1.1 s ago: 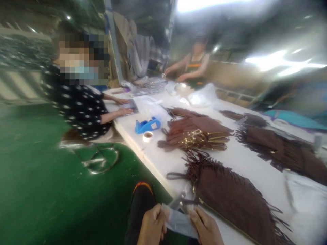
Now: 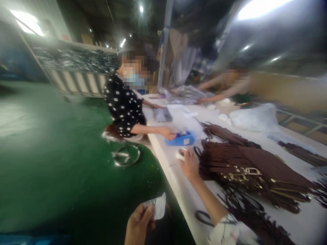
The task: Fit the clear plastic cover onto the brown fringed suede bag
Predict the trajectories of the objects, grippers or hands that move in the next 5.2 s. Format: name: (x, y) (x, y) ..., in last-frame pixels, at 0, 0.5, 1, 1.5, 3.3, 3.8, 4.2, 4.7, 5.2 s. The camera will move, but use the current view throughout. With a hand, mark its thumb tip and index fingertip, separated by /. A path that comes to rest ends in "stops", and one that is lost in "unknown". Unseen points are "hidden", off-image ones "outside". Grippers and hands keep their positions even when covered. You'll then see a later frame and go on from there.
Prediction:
clear plastic cover: (156, 207) (177, 224) outside outside hidden hidden hidden outside outside
left hand: (153, 205)/(154, 214) (166, 220)/(166, 228) outside outside unknown
right hand: (180, 160)/(180, 155) (198, 227)/(192, 215) outside outside unknown

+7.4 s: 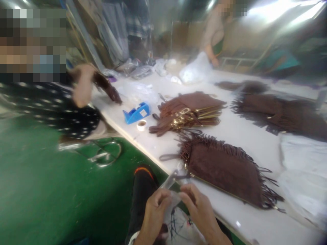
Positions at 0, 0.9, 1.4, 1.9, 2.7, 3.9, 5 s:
clear plastic cover: (173, 206) (175, 191) (179, 188) (182, 186) (184, 187) (193, 185) (189, 189)
left hand: (171, 197)/(172, 200) (168, 188)/(170, 193) (173, 186)/(174, 193) (176, 186)/(176, 194) (180, 188)/(181, 194) (188, 179)/(189, 185) (189, 181)/(189, 182)
right hand: (180, 192)/(182, 193) (188, 184)/(182, 180) (193, 187)/(184, 181) (196, 186)/(186, 181) (195, 191)/(187, 183) (199, 181)/(197, 191) (197, 181)/(194, 180)

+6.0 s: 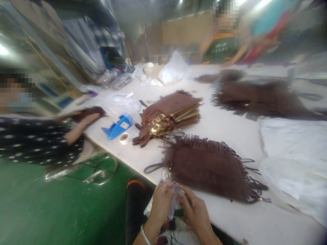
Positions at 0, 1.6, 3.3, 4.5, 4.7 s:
clear plastic cover: (175, 201) (179, 207) hidden hidden (175, 203)
right hand: (182, 194)/(177, 188) (181, 190)/(182, 197) outside outside (312, 240)/(308, 236)

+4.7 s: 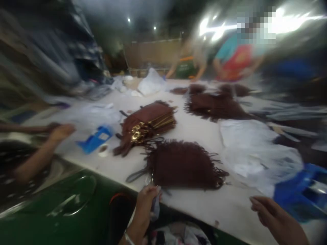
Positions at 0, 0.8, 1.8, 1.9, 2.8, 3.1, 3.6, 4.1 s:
right hand: (251, 204)/(250, 202) (160, 192)/(157, 196) (163, 194)/(158, 188) (164, 195)/(158, 189) (167, 194)/(159, 191) (164, 193)/(157, 192) stops

